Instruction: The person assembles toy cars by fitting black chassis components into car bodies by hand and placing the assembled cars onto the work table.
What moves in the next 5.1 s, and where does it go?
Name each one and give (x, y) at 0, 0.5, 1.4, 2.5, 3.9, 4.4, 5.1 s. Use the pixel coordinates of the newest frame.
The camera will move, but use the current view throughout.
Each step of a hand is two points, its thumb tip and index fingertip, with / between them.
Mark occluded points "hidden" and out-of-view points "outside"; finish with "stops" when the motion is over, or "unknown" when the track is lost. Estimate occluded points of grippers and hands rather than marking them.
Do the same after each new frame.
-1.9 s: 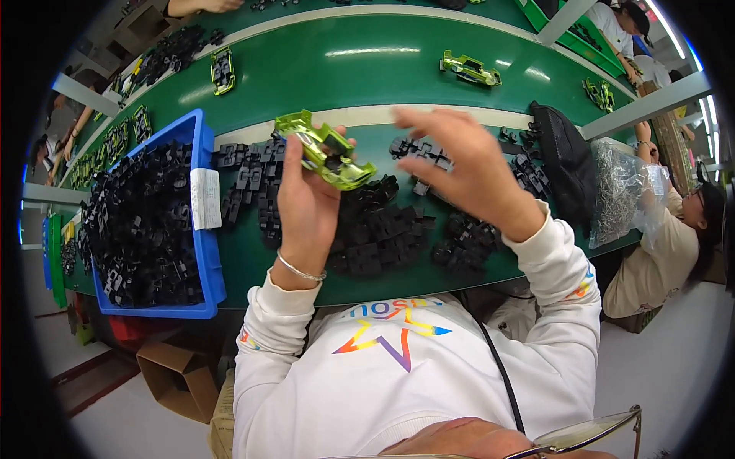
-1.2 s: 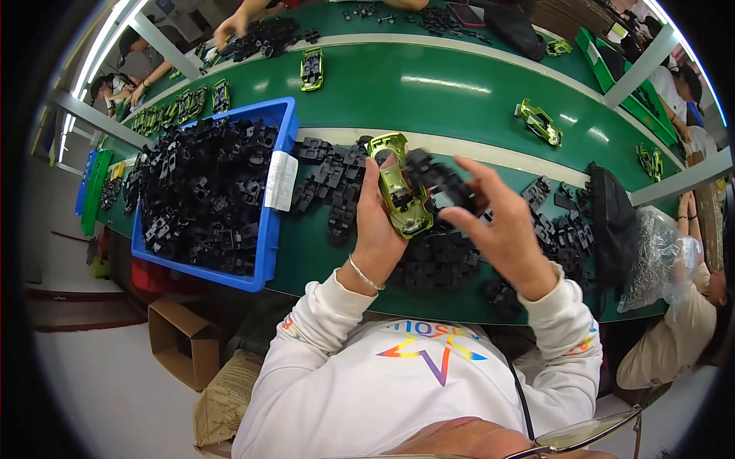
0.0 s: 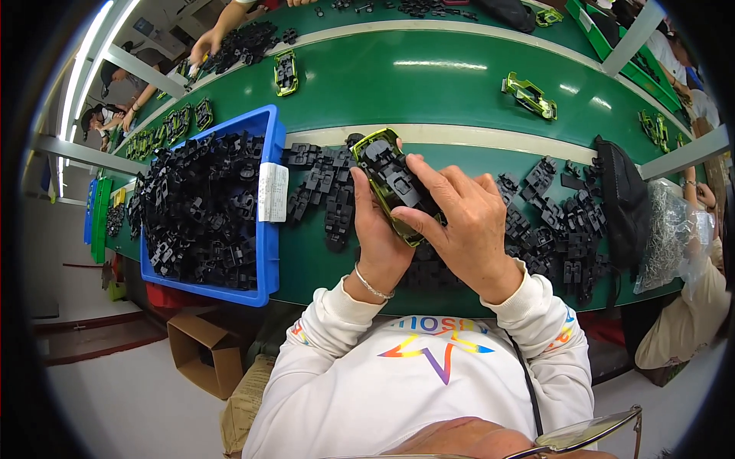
lime green toy car body: (395, 186) (392, 187) (407, 194) (381, 90) (298, 71) stops
lime green toy car body: (529, 96) (529, 96) (529, 96) (529, 96) (506, 94) (465, 160) (403, 178)
black plastic chassis piece: (397, 181) (393, 182) (403, 185) (381, 84) (298, 70) stops
black plastic chassis piece: (539, 180) (539, 180) (539, 180) (539, 180) (539, 180) (533, 158) (454, 150)
left hand: (348, 171)/(394, 144) (347, 175)/(394, 148) (399, 178)/(408, 158) (389, 90)/(373, 66) (423, 73)/(453, 81) (382, 122)/(421, 126) (366, 143)/(411, 130)
right hand: (400, 216)/(417, 159) (402, 221)/(411, 161) (434, 208)/(425, 169) (477, 140)/(468, 128) (516, 141)/(514, 111) (527, 168)/(542, 150) (463, 181)/(473, 131)

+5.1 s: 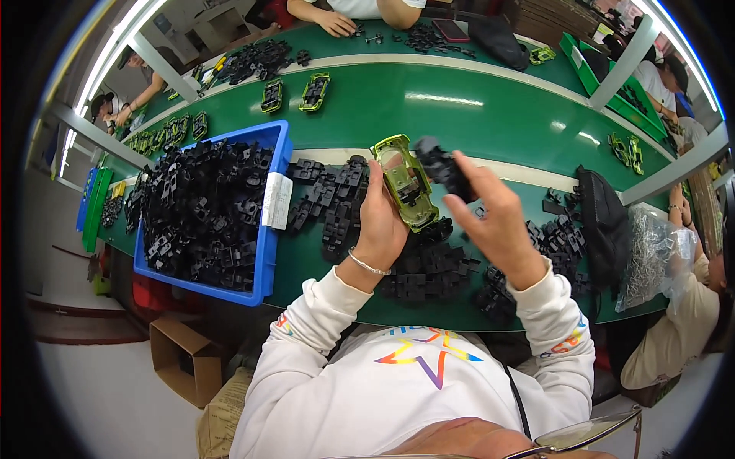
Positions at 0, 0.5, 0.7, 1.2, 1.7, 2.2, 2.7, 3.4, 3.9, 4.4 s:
lime green toy car body: (404, 182) (407, 184) (412, 184) (418, 193) (410, 182) (418, 185) (418, 187) (426, 178) (442, 159) (434, 136)
black plastic chassis piece: (446, 170) (409, 177) (414, 177) (416, 183) (407, 176) (416, 177) (415, 180) (425, 171) (443, 152) (435, 129)
left hand: (370, 161)/(409, 154) (376, 170)/(412, 162) (376, 170)/(412, 163) (417, 189)/(421, 177) (405, 174)/(406, 152) (417, 175)/(418, 155) (416, 179)/(416, 165) (425, 179)/(420, 172) (443, 165)/(435, 153) (434, 143)/(425, 128)
right hand: (452, 199)/(463, 156) (413, 211)/(430, 163) (416, 209)/(433, 162) (437, 225)/(438, 176) (433, 194)/(433, 168) (427, 190)/(419, 201) (426, 193)/(419, 201) (426, 196)/(423, 195) (442, 179)/(441, 168) (491, 176)/(488, 161)

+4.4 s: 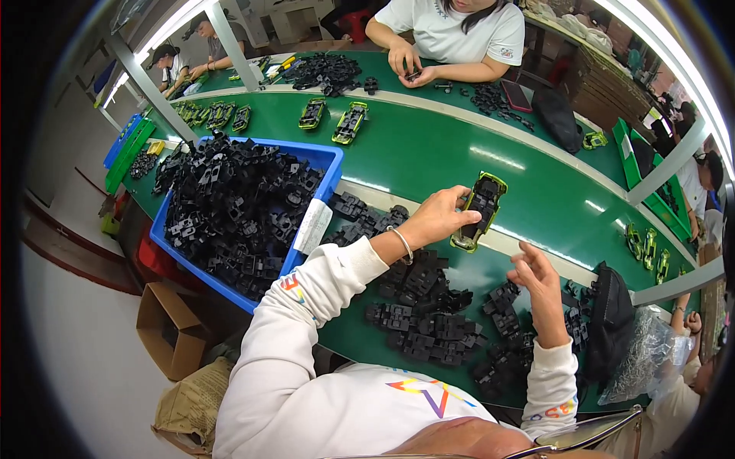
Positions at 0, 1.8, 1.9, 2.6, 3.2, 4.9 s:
lime green toy car body: (479, 211) (386, 129) (386, 130) (358, 123) stops
lime green toy car body: (634, 243) (634, 243) (634, 243) (634, 243) (634, 243) (418, 258)
black plastic chassis piece: (481, 204) (389, 125) (387, 126) (358, 121) stops
black plastic chassis piece: (501, 299) (501, 299) (501, 299) (501, 299) (503, 293) (500, 274)
left hand: (476, 216)/(471, 197) (386, 127)/(377, 127) (384, 128)/(375, 128) (496, 284)/(501, 254) (497, 306)/(499, 274) (402, 240)/(431, 245)
right hand: (520, 262)/(520, 244) (542, 278)/(535, 270) (542, 280)/(535, 272) (550, 308)/(547, 296) (609, 270)/(607, 263) (500, 294)/(508, 267)

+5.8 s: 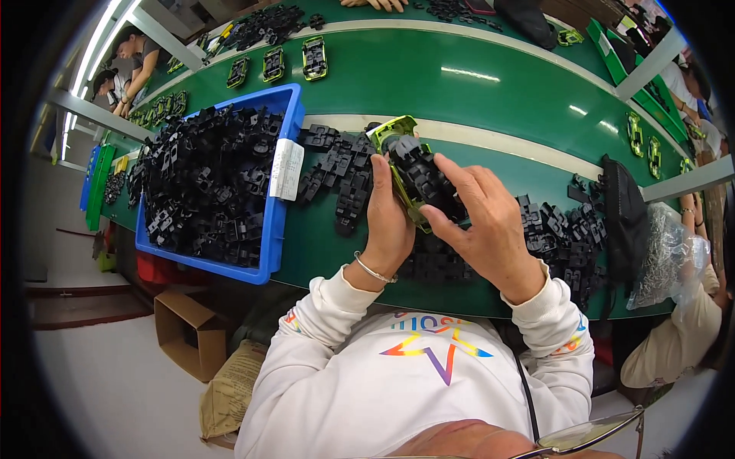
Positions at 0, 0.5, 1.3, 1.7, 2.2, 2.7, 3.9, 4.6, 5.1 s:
lime green toy car body: (404, 172) (411, 184) (419, 184) (432, 178) (448, 144) (352, 67) (324, 61) stops
lime green toy car body: (635, 134) (635, 134) (635, 134) (635, 134) (635, 134) (635, 134) (585, 91) (422, 178) (423, 186)
black plastic chassis piece: (423, 174) (418, 175) (419, 175) (433, 168) (448, 135) (352, 64) (323, 59) stops
black plastic chassis piece: hidden hidden hidden hidden hidden hidden (555, 220) (555, 220) (544, 207)
left hand: (368, 157)/(413, 139) (373, 160)/(420, 143) (417, 175)/(422, 151) (431, 170)/(433, 143) (451, 132)/(446, 112) (359, 56)/(343, 54) (467, 99)/(467, 96) (386, 155)/(421, 155) (394, 166)/(423, 166)
right hand: (431, 210)/(444, 157) (428, 209)/(436, 153) (444, 209)/(440, 162) (446, 180)/(443, 175) (467, 155)/(458, 144) (557, 165)/(548, 155) (599, 118)/(594, 120) (557, 238)/(564, 206) (545, 208)/(536, 207)

